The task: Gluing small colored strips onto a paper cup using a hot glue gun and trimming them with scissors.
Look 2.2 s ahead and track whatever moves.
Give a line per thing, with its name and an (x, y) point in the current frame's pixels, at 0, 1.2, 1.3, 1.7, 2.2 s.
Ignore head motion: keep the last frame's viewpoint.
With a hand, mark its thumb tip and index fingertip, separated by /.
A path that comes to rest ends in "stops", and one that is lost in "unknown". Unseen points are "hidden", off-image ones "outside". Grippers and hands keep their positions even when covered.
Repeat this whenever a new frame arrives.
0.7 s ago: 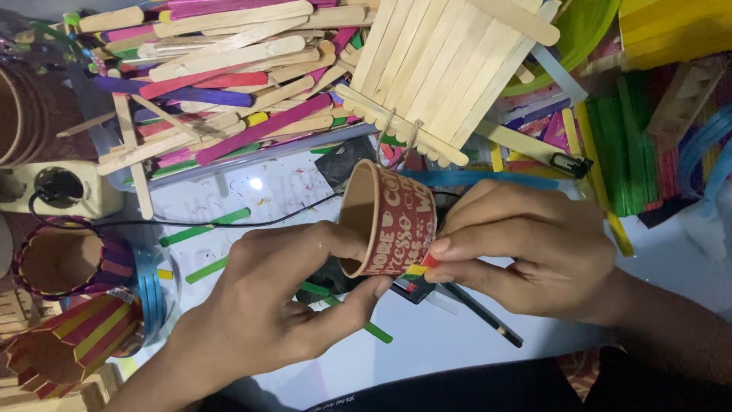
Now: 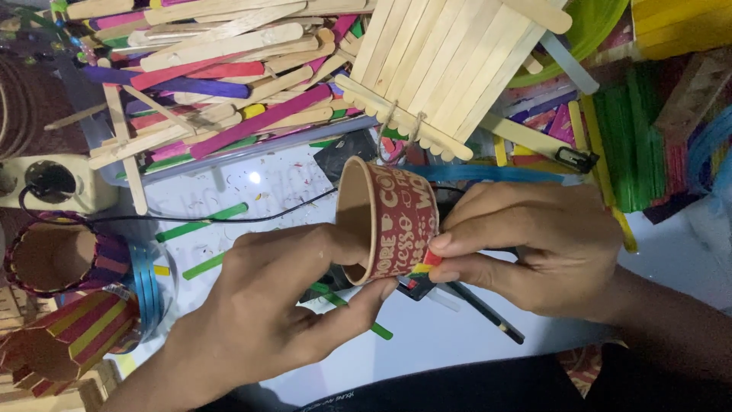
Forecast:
left hand: (386, 283)/(366, 264) (393, 281)/(371, 259) (394, 280)/(373, 255) (402, 282)/(372, 264) (404, 283)/(374, 266)
right hand: (426, 280)/(438, 238) (433, 258)/(434, 235) stops

